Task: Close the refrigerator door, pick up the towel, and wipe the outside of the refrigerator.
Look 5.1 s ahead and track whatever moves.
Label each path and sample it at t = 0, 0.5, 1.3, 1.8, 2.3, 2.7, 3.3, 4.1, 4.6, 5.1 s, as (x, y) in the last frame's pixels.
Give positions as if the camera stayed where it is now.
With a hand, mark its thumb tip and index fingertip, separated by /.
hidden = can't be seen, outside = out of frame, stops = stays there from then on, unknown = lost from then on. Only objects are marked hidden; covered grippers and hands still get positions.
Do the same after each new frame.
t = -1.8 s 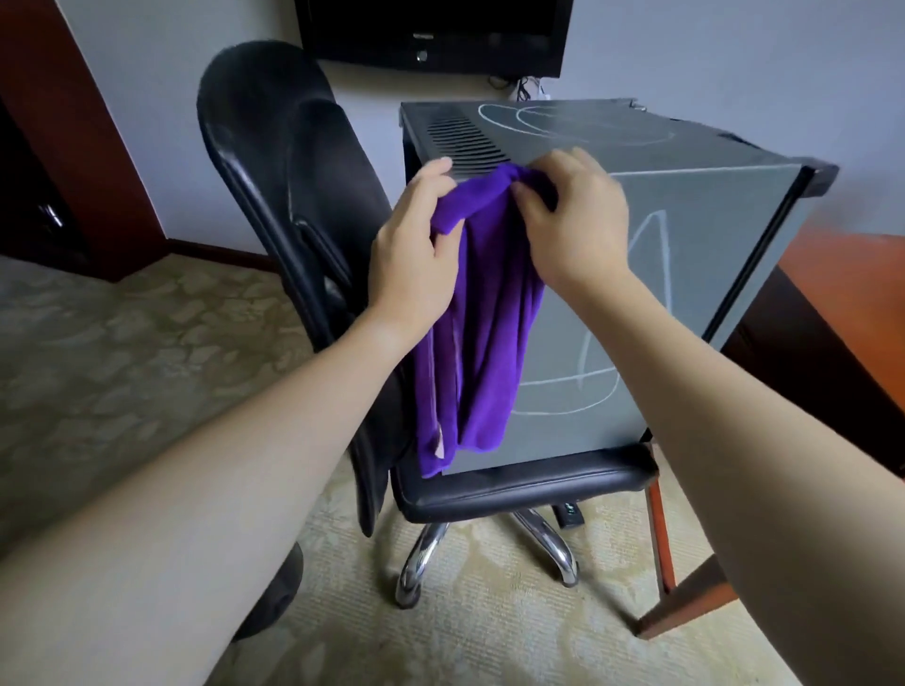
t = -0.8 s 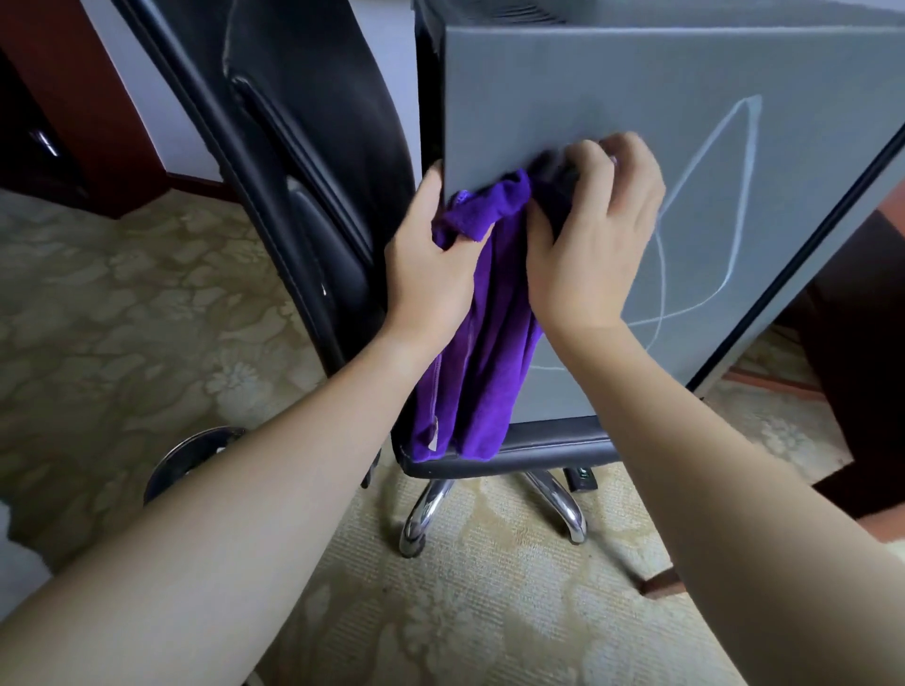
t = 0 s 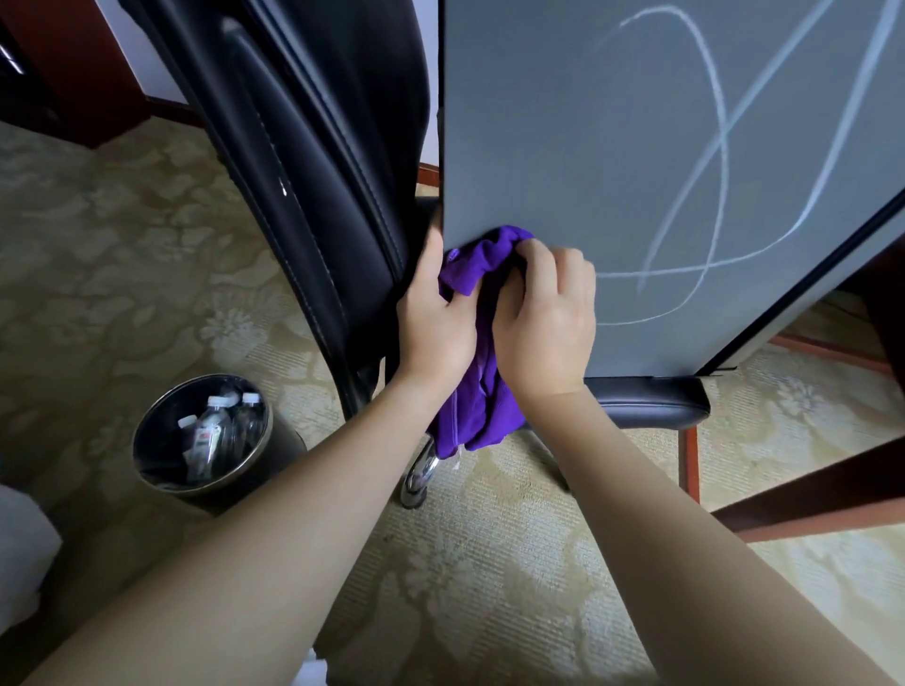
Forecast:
purple towel: (484, 325) (477, 373) (482, 380) (511, 314) (585, 152) (639, 72) (578, 234) (562, 343) (545, 382) (543, 395)
left hand: (476, 271)/(450, 212) (461, 338)/(456, 317) (461, 322)/(450, 324) (491, 212)/(483, 205) outside outside (544, 114)/(530, 107) (530, 296)/(521, 285) (517, 355)/(510, 349) (518, 374)/(514, 371)
right hand: (528, 274)/(524, 252) (487, 364)/(501, 332) (523, 341)/(509, 327) (581, 240)/(564, 210) outside outside (653, 140)/(636, 105) (600, 300)/(587, 293) (574, 365)/(565, 363) (570, 379)/(561, 375)

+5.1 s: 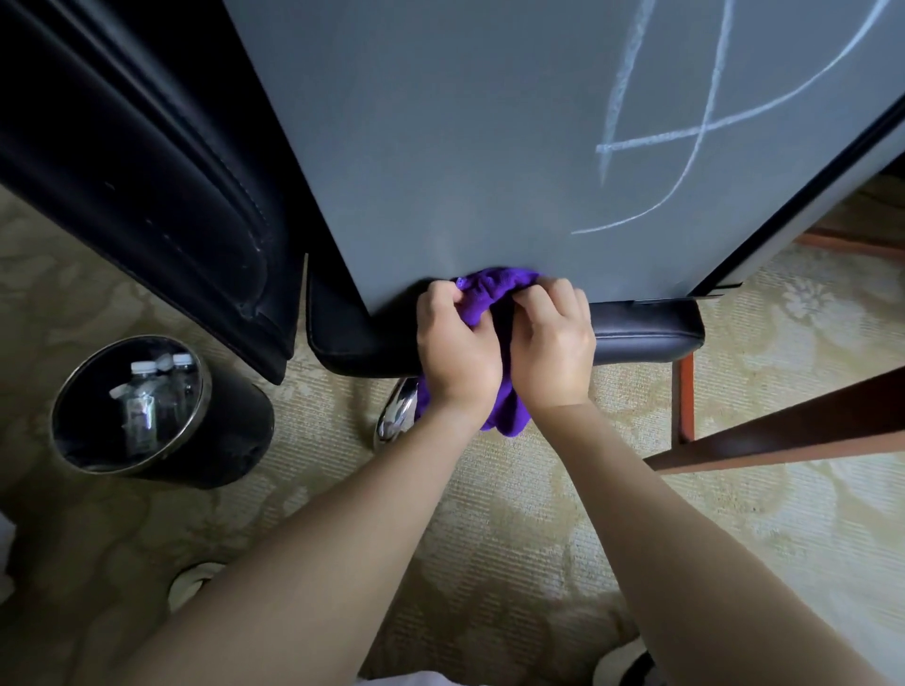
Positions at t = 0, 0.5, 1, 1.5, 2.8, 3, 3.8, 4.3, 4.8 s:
purple towel: (501, 332) (545, 272) (654, 99) hidden (629, 236) (592, 288) (558, 313) (596, 304) (644, 234)
left hand: (468, 309)/(462, 306) (507, 212)/(503, 206) outside unknown
right hand: (533, 310)/(522, 305) (577, 223)/(569, 202) outside unknown

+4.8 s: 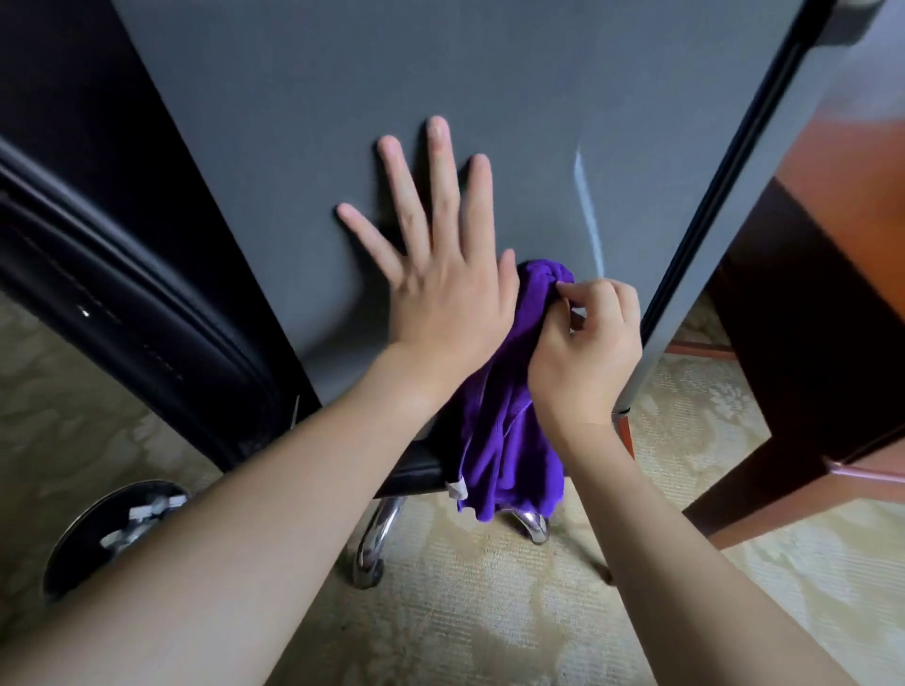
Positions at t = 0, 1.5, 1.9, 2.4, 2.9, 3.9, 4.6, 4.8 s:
purple towel: (512, 393) (551, 274) (546, 346) (531, 411) (536, 425) (566, 404) (628, 275) (627, 276)
left hand: (499, 257)/(465, 166) (504, 188)/(500, 103) (511, 290)/(505, 238) (522, 353)/(487, 302) (519, 400)/(515, 350) (593, 257)/(606, 166) (636, 97)/outside (629, 99)/outside
right hand: (570, 310)/(557, 297) (562, 214)/(588, 157) (575, 294)/(573, 265) (561, 368)/(557, 343) (548, 407)/(547, 394) (598, 335)/(593, 326) (693, 159)/(685, 134) (698, 152)/(688, 127)

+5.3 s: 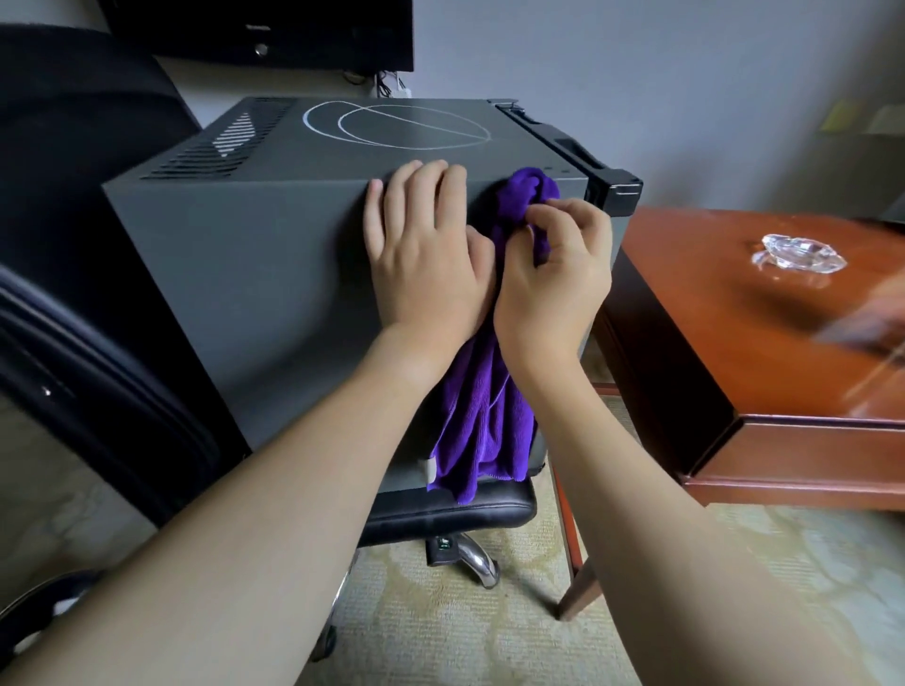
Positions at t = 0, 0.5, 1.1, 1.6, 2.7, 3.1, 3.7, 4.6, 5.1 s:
purple towel: (489, 361) (484, 385) (500, 424) (493, 497) (490, 501) (481, 513) (468, 514) (492, 356) (371, 336)
left hand: (458, 235)/(447, 174) (481, 283)/(469, 209) (475, 394)/(455, 340) (474, 476)/(465, 439) (471, 487)/(470, 472) (456, 499)/(456, 485) (451, 495)/(450, 485) (454, 255)/(453, 243) (319, 228)/(320, 213)
right hand: (532, 238)/(521, 218) (531, 273)/(521, 250) (518, 359)/(515, 346) (512, 441)/(510, 430) (498, 476)/(533, 453) (487, 489)/(530, 466) (489, 480)/(494, 479) (532, 237)/(538, 244) (393, 210)/(391, 212)

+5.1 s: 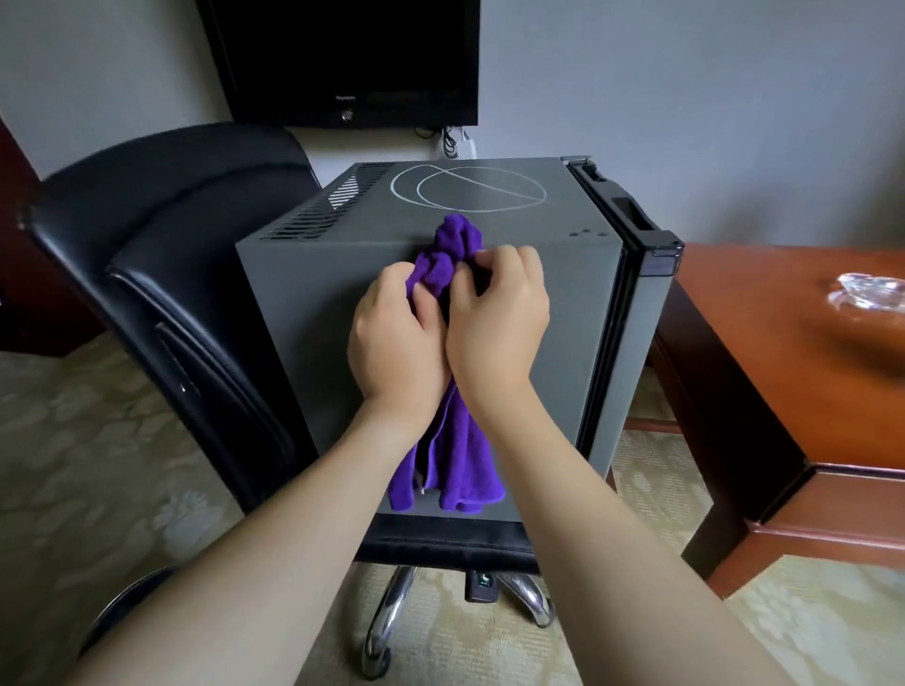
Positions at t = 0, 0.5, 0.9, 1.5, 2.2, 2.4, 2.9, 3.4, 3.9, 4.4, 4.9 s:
purple towel: (450, 375) (544, 424) (634, 398) (619, 375) (605, 440) (602, 449) (601, 479) (581, 525) (576, 546) (504, 550) (459, 541)
left hand: (412, 285)/(412, 273) (527, 353)/(524, 337) (610, 302)/(607, 283) (634, 271)/(624, 245) (593, 369)/(598, 352) (597, 383)/(598, 365) (585, 421)/(587, 401) (566, 486)/(567, 468) (558, 518)/(562, 509) (482, 520)/(484, 510) (372, 520)/(338, 499)
right hand: (473, 270)/(470, 271) (583, 343)/(582, 342) (677, 292)/(678, 291) (666, 272)/(687, 243) (626, 368)/(635, 369) (628, 381)/(637, 385) (617, 421)/(625, 421) (593, 492)/(602, 490) (585, 522)/(593, 518) (507, 516)/(513, 513) (422, 538)/(418, 528)

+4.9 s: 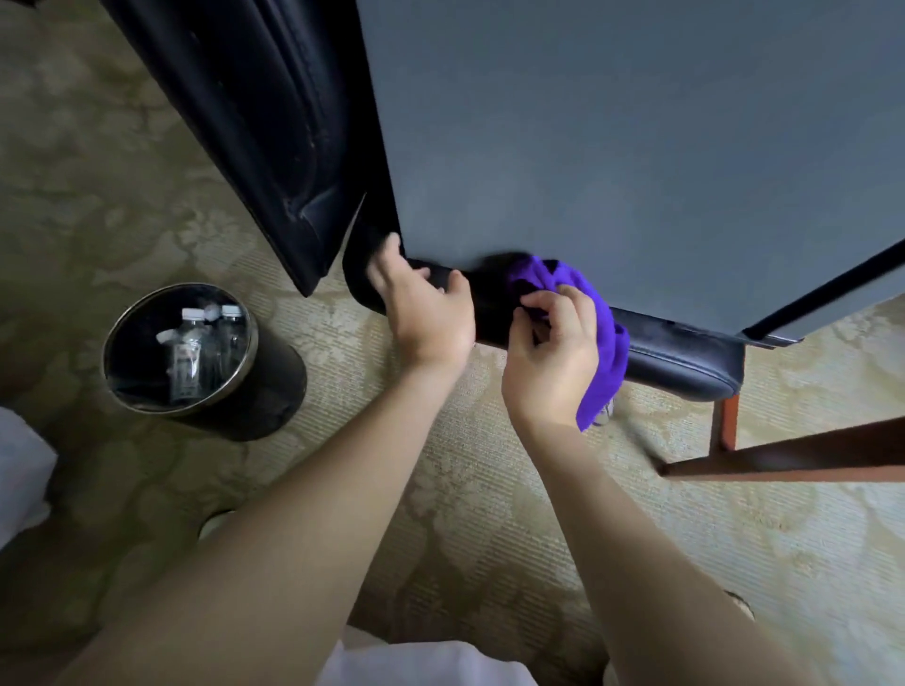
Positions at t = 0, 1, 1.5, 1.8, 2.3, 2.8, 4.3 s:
purple towel: (587, 332) (489, 305) (515, 316) (575, 349) (629, 347) (614, 335) hidden
left hand: (452, 276)/(402, 235) (400, 261)/(432, 260) (438, 278)/(423, 245) (453, 291)/(441, 262) (463, 314)/(448, 272) (462, 307)/(454, 268) unknown
right hand: (527, 315)/(524, 301) (424, 285)/(411, 288) (479, 321)/(477, 295) (603, 328)/(602, 306) (627, 301)/(663, 291) (540, 313)/(558, 292) unknown

